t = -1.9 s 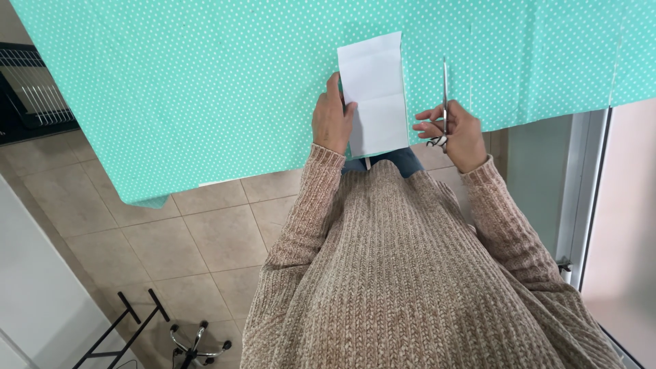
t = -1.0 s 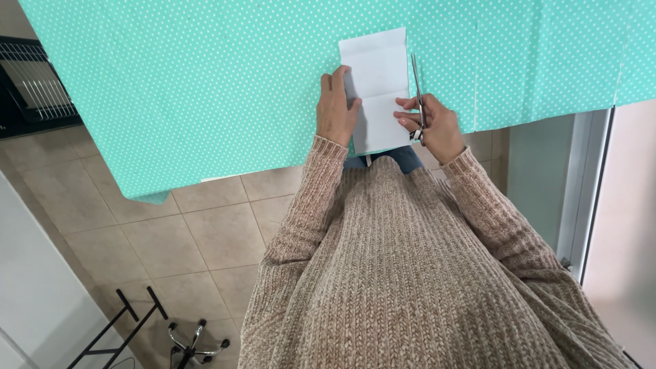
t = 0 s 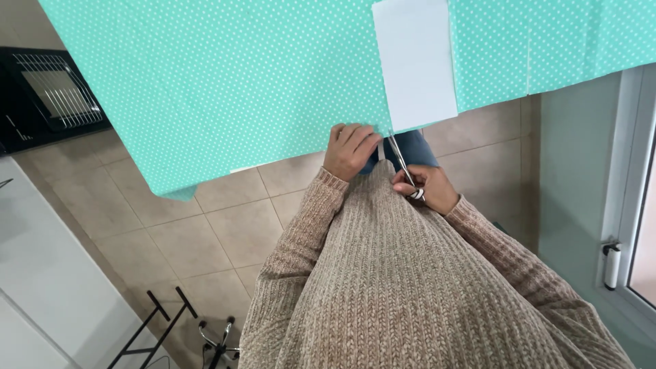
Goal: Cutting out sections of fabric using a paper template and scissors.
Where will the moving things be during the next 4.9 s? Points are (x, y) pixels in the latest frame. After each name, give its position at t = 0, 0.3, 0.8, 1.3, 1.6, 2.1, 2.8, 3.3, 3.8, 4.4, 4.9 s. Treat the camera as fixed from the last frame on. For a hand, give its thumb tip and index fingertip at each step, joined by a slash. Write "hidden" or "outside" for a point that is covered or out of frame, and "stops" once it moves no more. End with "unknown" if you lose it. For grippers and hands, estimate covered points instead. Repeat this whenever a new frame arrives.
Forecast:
metal scissors with striped handles: (405, 170) (404, 162) (405, 162) (403, 153) (403, 150) (402, 141) (402, 132) (403, 123) (403, 117) (401, 105) (402, 99)
left hand: (382, 136)/(378, 136) (387, 135)/(382, 136) (387, 133)/(383, 134) (388, 134)/(382, 133) (387, 132)/(382, 132) (387, 134)/(385, 133) (387, 134)/(385, 133) (388, 135)/(385, 135) (389, 136)/(386, 137) (390, 138)/(385, 143) (393, 141)/(388, 144)
right hand: (392, 189)/(395, 183) (389, 178)/(392, 173) (390, 176)/(394, 176) (387, 168)/(391, 168) (387, 166)/(393, 170) (387, 157)/(391, 161) (388, 147)/(392, 152) (390, 136)/(395, 147) (389, 132)/(393, 145) (386, 121)/(393, 137) (384, 114)/(392, 130)

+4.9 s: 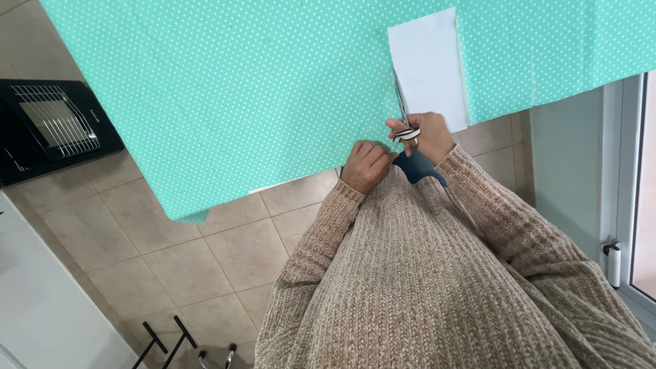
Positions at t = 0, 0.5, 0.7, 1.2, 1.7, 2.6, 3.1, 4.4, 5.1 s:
white rectangular paper template: (429, 78) (429, 78) (429, 78) (429, 78) (429, 78) (429, 78) (429, 78) (337, 127) (344, 108)
metal scissors with striped handles: (404, 112) (406, 105) (406, 104) (405, 96) (405, 88) (402, 79) (431, 125) (448, 131) (450, 132)
left hand: (397, 152)/(393, 155) (398, 154)/(391, 160) (397, 154)/(393, 158) (400, 154)/(393, 158) (400, 155)/(394, 159) (399, 155)/(393, 160) (382, 90)/(368, 66) (332, 115)/(306, 94) (341, 107)/(323, 85)
right hand: (387, 127)/(395, 141) (389, 121)/(395, 134) (390, 123)/(396, 133) (388, 112)/(395, 124) (388, 103)/(396, 117) (384, 96)/(392, 109) (413, 136)/(414, 142) (433, 135)/(429, 138) (434, 137)/(431, 138)

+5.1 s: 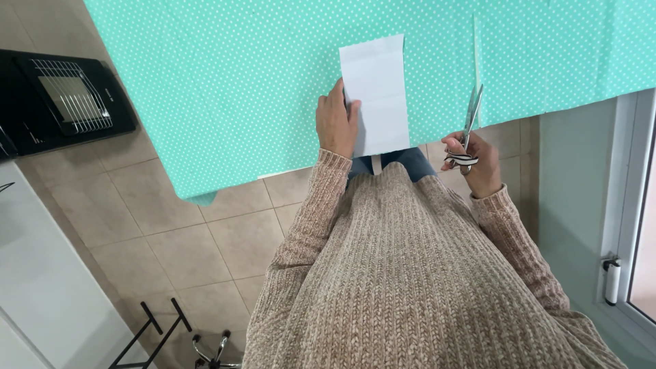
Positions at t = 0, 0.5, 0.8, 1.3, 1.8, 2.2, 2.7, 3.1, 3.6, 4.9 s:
white rectangular paper template: (376, 96) (378, 86) (378, 86) (378, 86) (379, 87) (384, 87) (384, 90) (386, 90) (388, 89) (420, 83)
metal scissors with striped handles: (466, 134) (465, 133) (460, 129) (434, 121) (446, 119) (442, 123) (446, 122) (429, 129) (430, 128) (401, 173)
left hand: (359, 104)/(343, 80) (358, 98)/(345, 81) (359, 97)/(347, 81) (361, 99)/(347, 81) (360, 99)/(346, 80) (363, 99)/(348, 79) (363, 100)/(348, 79) (364, 102)/(349, 80) (363, 96)/(350, 74) (384, 147)/(381, 145)
right hand: (449, 139)/(447, 140) (447, 138)/(445, 139) (437, 137)/(442, 134) (412, 132)/(419, 115) (424, 127)/(433, 109) (420, 134)/(429, 113) (425, 134)/(437, 109) (409, 144)/(419, 114) (412, 143)/(422, 114) (386, 190)/(392, 186)

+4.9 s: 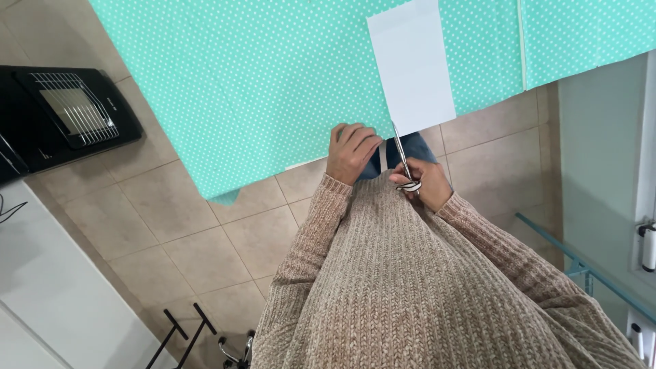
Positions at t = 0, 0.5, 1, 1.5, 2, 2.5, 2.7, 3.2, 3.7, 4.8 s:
metal scissors with striped handles: (404, 162) (405, 163) (404, 154) (402, 143) (401, 135) (400, 126) (401, 126) (400, 117) (400, 108) (399, 84)
right hand: (390, 181)/(396, 176) (393, 181)/(398, 184) (392, 171)/(397, 174) (390, 161)/(396, 166) (389, 154)/(396, 161) (387, 143)/(394, 155) (388, 142)/(396, 154) (384, 133)/(396, 147) (383, 123)/(393, 135) (385, 106)/(396, 121)

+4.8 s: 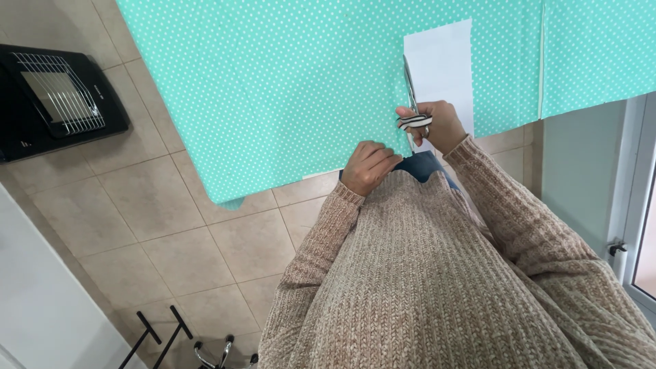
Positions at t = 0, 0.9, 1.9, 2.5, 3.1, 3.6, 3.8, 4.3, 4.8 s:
white rectangular paper template: (441, 86) (441, 86) (441, 86) (441, 86) (441, 86) (441, 86) (441, 86) (441, 86) (432, 123)
metal scissors with striped handles: (413, 97) (412, 90) (443, 148) (394, 141) (398, 138) (398, 131) (398, 129) (422, 156) (473, 170)
right hand: (399, 119)/(408, 133) (395, 106)/(405, 120) (424, 156)/(425, 160) (383, 159)/(389, 165) (384, 156)/(392, 166) (380, 146)/(390, 156) (382, 145)/(390, 155) (406, 169)/(410, 173) (451, 177)/(452, 180)

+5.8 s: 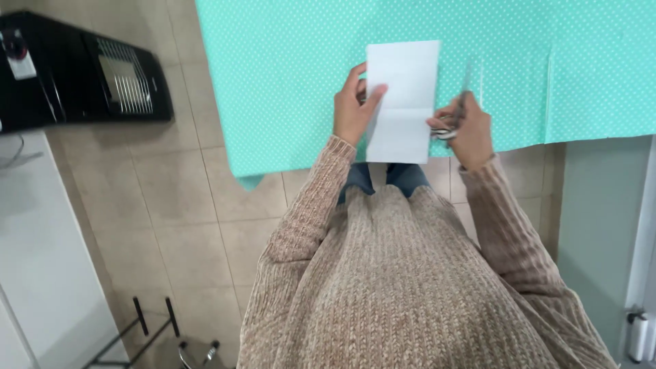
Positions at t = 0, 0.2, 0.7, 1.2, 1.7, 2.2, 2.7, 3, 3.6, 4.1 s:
white rectangular paper template: (402, 103) (403, 97) (405, 96) (405, 95) (409, 91) (411, 90) (431, 84) stops
metal scissors with striped handles: (460, 110) (452, 92) (449, 94) (444, 97) (445, 95) (444, 97) (409, 174) (406, 189) (412, 179) (412, 176)
left hand: (384, 93)/(371, 66) (381, 103)/(364, 68) (379, 107)/(366, 74) (376, 109)/(364, 73) (379, 108)/(367, 72) (379, 108)/(380, 84) (363, 151)/(363, 143) (378, 151)/(376, 145) (403, 153)/(400, 145) (403, 149)/(403, 146)
right hand: (431, 121)/(450, 110) (430, 109)/(443, 99) (431, 111)/(444, 105) (425, 114)/(438, 104) (429, 111)/(440, 103) (429, 111)/(441, 105) (400, 191)/(404, 179) (398, 208)/(401, 201) (399, 194)/(403, 189) (398, 191)/(402, 190)

